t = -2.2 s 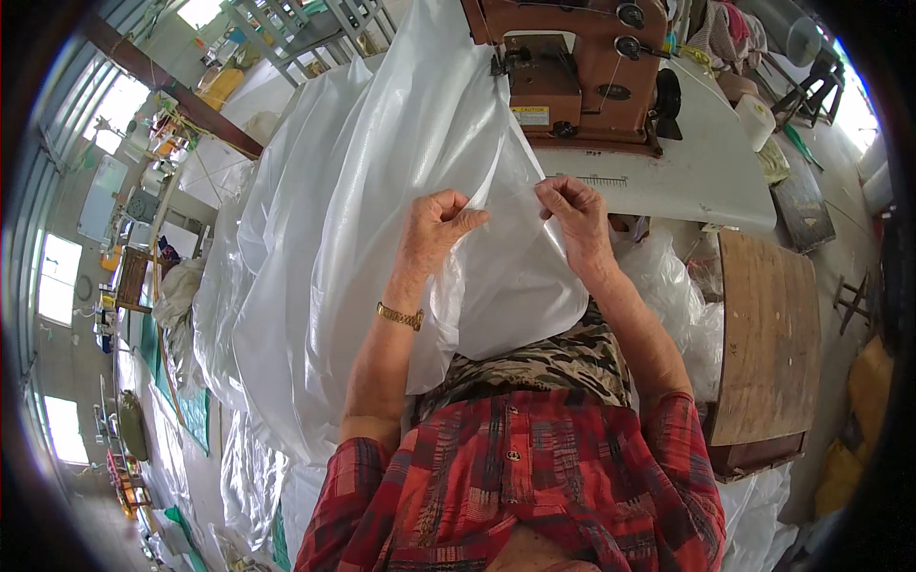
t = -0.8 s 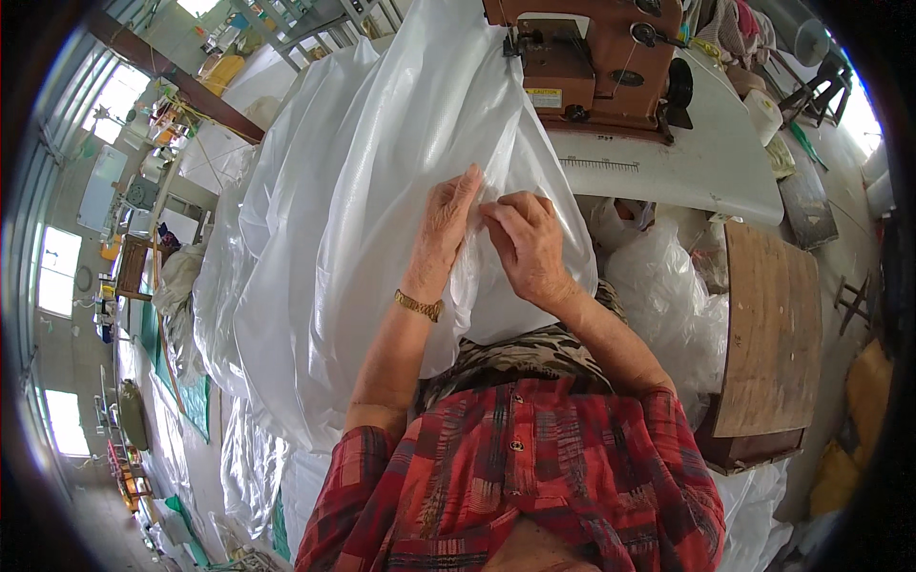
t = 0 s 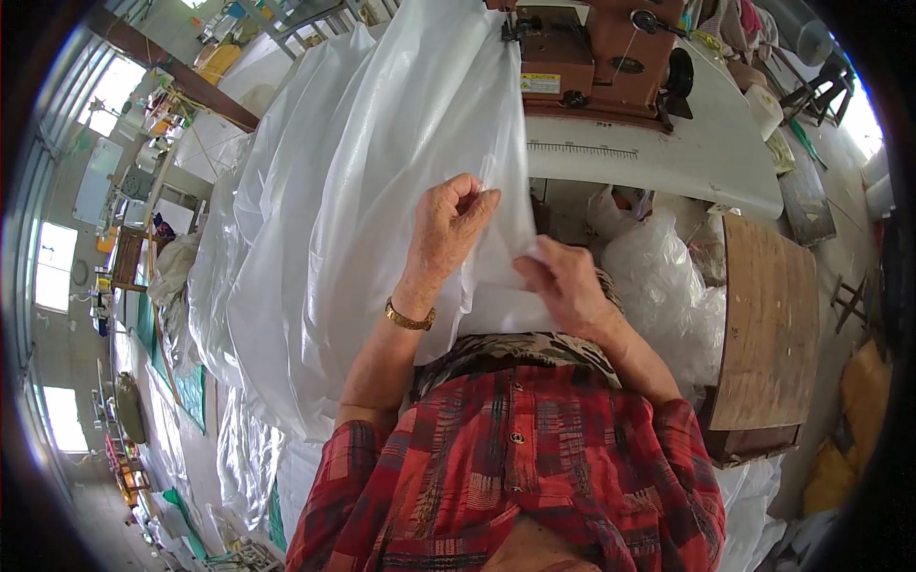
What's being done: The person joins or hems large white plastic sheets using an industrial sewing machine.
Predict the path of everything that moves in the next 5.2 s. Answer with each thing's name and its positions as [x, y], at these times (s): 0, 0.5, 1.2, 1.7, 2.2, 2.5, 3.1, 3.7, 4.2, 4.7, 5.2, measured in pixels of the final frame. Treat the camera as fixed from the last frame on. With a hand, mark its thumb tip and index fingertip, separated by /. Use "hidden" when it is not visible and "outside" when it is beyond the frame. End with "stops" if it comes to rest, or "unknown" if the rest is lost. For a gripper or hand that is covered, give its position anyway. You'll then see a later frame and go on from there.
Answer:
large white plastic sheet: [375, 193] [370, 201] [361, 208] [352, 192] [352, 225] [350, 235] [347, 246] [346, 240] [369, 203] [380, 177] [380, 162]
left hand: [492, 194]/[479, 212] [482, 210]/[478, 225] [456, 259]/[445, 262] [444, 259]/[441, 259] [465, 255]/[460, 253] [467, 257]/[459, 240] [459, 249]/[454, 238] [462, 253]/[466, 234] [477, 258]/[484, 241] [495, 246]/[499, 238] [507, 158]/[505, 154]
right hand: [516, 271]/[533, 269] [469, 311]/[483, 305] [481, 263]/[487, 238] [409, 269]/[408, 257] [486, 214]/[477, 207] [487, 220]/[475, 214] [479, 208]/[473, 201] [490, 169]/[484, 150] [501, 111]/[483, 85] [509, 124]/[509, 103] [515, 113]/[509, 94]

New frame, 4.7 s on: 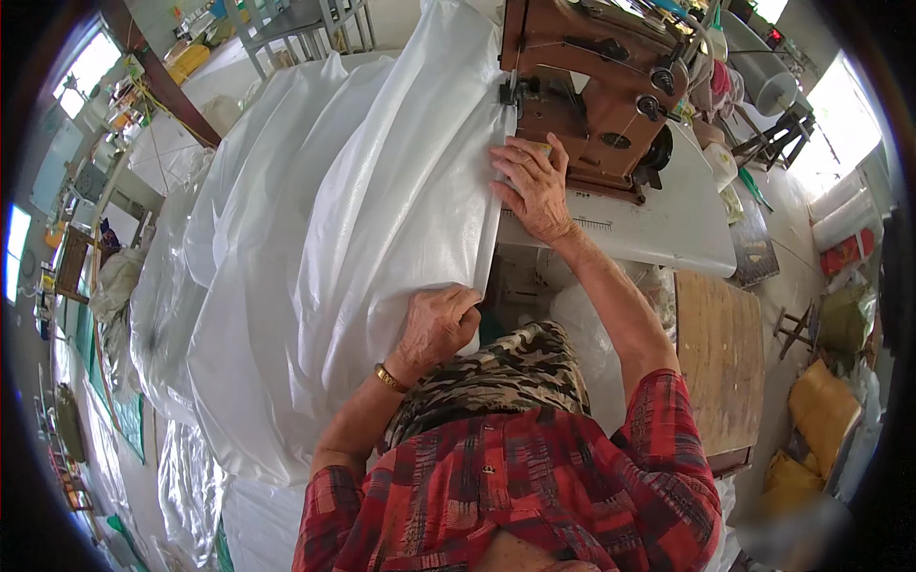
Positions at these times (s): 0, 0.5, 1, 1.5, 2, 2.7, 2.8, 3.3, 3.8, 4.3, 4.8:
large white plastic sheet: [358, 229] [360, 214] [347, 216] [336, 230] [372, 212] [372, 206] [373, 210] [370, 218] [359, 221] [364, 215] [359, 232]
left hand: [470, 309]/[476, 302] [490, 223]/[488, 219] [499, 141]/[497, 129] [406, 329]/[387, 307] [275, 362]/[287, 349] [255, 285]/[247, 312] [260, 283]/[246, 307] [235, 256]/[218, 276] [461, 306]/[455, 288] [443, 272]/[442, 275] [451, 278]/[442, 283]
right hand: [492, 187]/[497, 166] [500, 177]/[499, 157] [519, 162]/[526, 132] [520, 194]/[515, 201] [543, 242]/[549, 233] [462, 277]/[434, 274] [466, 289]/[449, 281] [485, 288]/[472, 297] [435, 353]/[440, 349] [457, 276]/[453, 275] [525, 268]/[514, 265]

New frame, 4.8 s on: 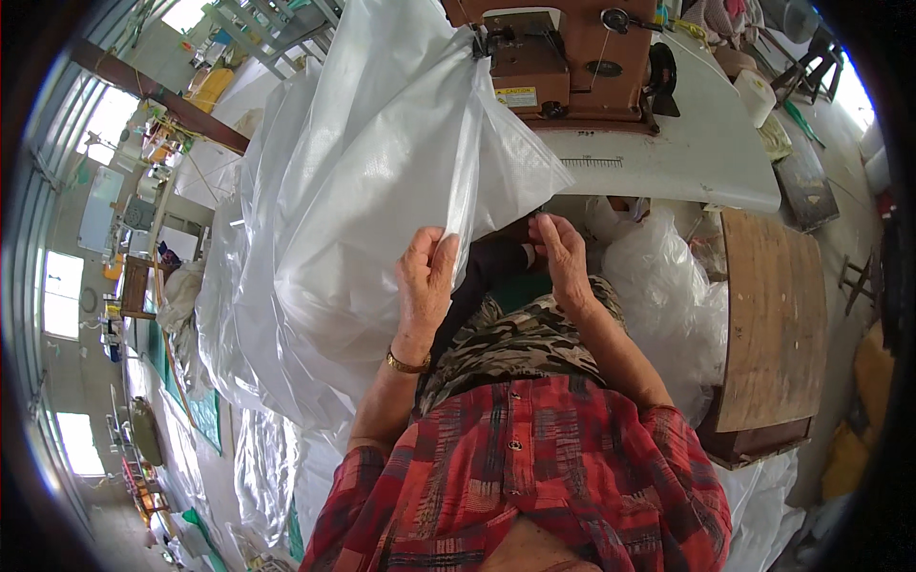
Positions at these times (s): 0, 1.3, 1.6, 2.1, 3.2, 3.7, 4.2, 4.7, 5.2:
large white plastic sheet: [358, 207] [314, 250] [302, 215] [322, 219] [342, 265] [342, 272] [343, 280] stops
left hand: [453, 238]/[447, 243] [443, 211]/[458, 219] [386, 163]/[376, 172] [451, 240]/[448, 234] [460, 230]/[472, 214] [471, 228]/[481, 219] [470, 230]/[480, 236] [463, 229]/[472, 241] [459, 225]/[462, 252]
right hand: [542, 219]/[535, 218] [482, 245]/[457, 224] [420, 170]/[420, 168] [459, 238]/[454, 229] [512, 226]/[483, 216] [507, 224]/[481, 213] [495, 219]/[472, 215] [492, 221]/[464, 216] [501, 222]/[474, 223]

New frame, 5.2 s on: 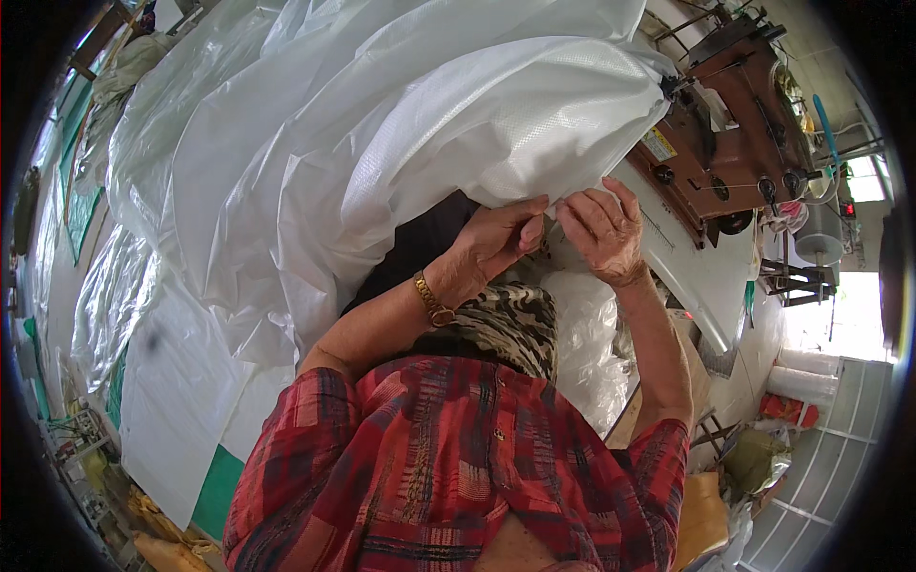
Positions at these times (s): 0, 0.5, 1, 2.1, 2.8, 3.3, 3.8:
large white plastic sheet: [361, 154] [357, 157] [357, 159] [464, 86] [477, 62] [465, 63] [477, 67]
left hand: [542, 196]/[532, 223] [549, 204]/[545, 217] [551, 205]/[558, 204] [533, 215]/[543, 207] [540, 199]/[543, 203] [540, 195]/[539, 201] [564, 219]/[564, 222]
right hand: [573, 222]/[561, 208] [573, 225]/[563, 209] [573, 216]/[562, 198] [568, 214]/[572, 196] [576, 171]/[594, 163] [594, 148]/[607, 138] [617, 143]/[633, 125]

